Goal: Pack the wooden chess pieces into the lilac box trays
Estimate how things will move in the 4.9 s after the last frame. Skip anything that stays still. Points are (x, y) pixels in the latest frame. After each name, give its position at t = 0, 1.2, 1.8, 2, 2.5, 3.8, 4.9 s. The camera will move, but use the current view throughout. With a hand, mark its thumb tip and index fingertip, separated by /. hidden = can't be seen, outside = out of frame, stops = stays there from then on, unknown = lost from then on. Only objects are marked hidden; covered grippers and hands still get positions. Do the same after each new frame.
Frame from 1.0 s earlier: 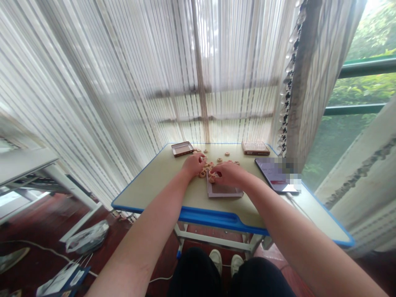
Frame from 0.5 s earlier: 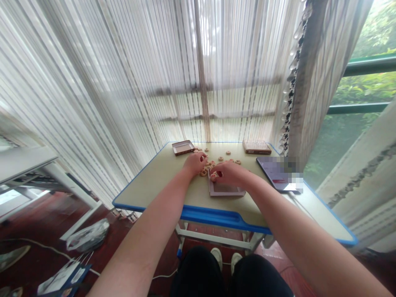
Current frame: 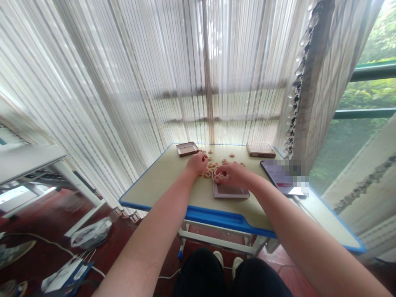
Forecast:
round wooden chess piece: hidden (225, 167) (224, 163) (225, 167) (223, 182) (218, 186) (219, 186)
left hand: (206, 160)/(208, 158) (210, 165)/(210, 162) (221, 166)/(219, 155) (214, 164)/(217, 157) (211, 166)/(214, 165) (211, 167)/(214, 167) (202, 167)/(204, 164)
right hand: (220, 180)/(216, 175) (223, 167)/(223, 165) (222, 165)/(221, 162) (226, 170)/(226, 167) (225, 185)/(227, 182) (221, 191)/(227, 188) (236, 167)/(232, 167)

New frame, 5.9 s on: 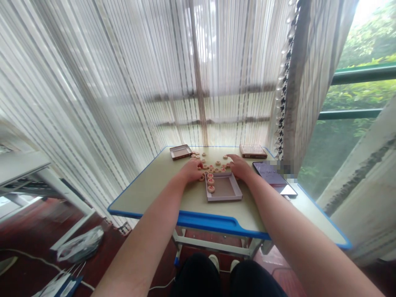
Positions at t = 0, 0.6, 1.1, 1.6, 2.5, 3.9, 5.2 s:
round wooden chess piece: hidden hidden hidden hidden (225, 167) (211, 186) (212, 187)
left hand: (200, 172)/(203, 169) (201, 167)/(205, 165) (196, 163)/(197, 161) (196, 164)/(197, 164) (197, 163)/(197, 165) (186, 162)/(188, 159) (204, 164)/(202, 161)
right hand: (231, 161)/(227, 155) (227, 164)/(222, 159) (230, 167)/(224, 164) (227, 165)/(226, 162) (225, 166)/(227, 165) (212, 190)/(214, 185) (239, 176)/(237, 174)

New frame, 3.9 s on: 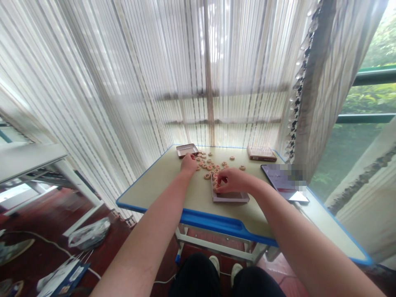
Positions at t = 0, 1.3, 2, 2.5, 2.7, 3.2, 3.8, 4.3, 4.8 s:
round wooden chess piece: hidden hidden hidden hidden hidden hidden hidden (222, 164) (226, 184)
left hand: (192, 161)/(194, 157) (210, 163)/(208, 161) (215, 160)/(217, 167) (215, 167)/(217, 165) (215, 167)/(217, 166) (215, 167)/(217, 166) (217, 164)/(215, 155) (221, 164)/(219, 154) (211, 162)/(210, 152)
right hand: (218, 190)/(220, 185) (246, 178)/(244, 176) (240, 164)/(236, 164) (230, 176)/(224, 173) (224, 179)/(220, 176) (218, 180)/(214, 180) (226, 165)/(224, 164) (222, 166)/(221, 163) (228, 186)/(231, 182)

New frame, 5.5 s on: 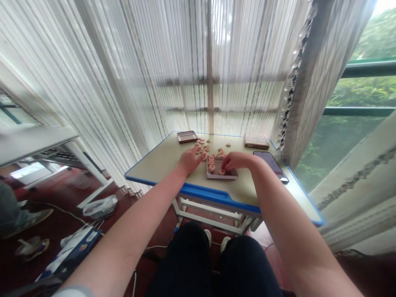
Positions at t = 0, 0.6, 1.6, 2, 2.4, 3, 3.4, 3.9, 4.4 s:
round wooden chess piece: (222, 172) (216, 172) (214, 172) stops
left hand: (206, 152)/(202, 146) (205, 151)/(200, 152) (204, 150)/(200, 153) (204, 150)/(199, 153) (204, 151)/(199, 153) (204, 151)/(199, 154) (204, 151)/(199, 154) (199, 155)/(202, 153) (201, 155)/(204, 154)
right hand: (225, 170)/(222, 169) (221, 172)/(219, 171) (217, 169)/(218, 169) (214, 169)/(215, 167) (213, 169)/(212, 167) (212, 168)/(212, 167) (212, 168)/(211, 166) (231, 151)/(228, 149) (227, 153)/(225, 153)

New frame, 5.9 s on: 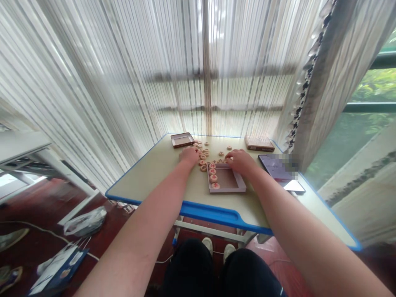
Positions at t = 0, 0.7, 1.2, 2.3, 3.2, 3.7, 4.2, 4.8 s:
round wooden chess piece: hidden (230, 161) (222, 169) (217, 179) (220, 182) (217, 180) stops
right hand: (227, 158)/(226, 159) (232, 158)/(230, 157) (223, 173)/(222, 170) (220, 189)/(215, 184) (225, 186)/(220, 189) (217, 187)/(212, 185) (223, 181)/(220, 182) (224, 180)/(217, 182)

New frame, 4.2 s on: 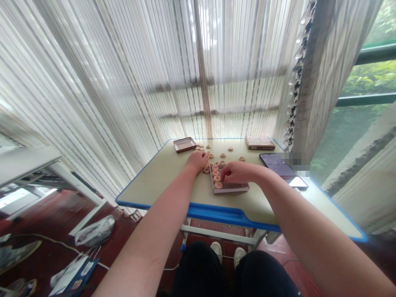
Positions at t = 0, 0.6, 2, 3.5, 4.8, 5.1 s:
round wooden chess piece: (223, 179) (222, 178) (222, 170) stops
left hand: (207, 155)/(207, 156) (209, 156)/(207, 155) (208, 153)/(207, 151) (199, 157)/(201, 153) (205, 158)/(206, 152) (207, 156)/(208, 155)
right hand: (226, 181)/(223, 183) (227, 180)/(221, 183) (223, 170)/(226, 171) (227, 159)/(227, 157) (233, 156)/(230, 160) (232, 152)/(231, 154)

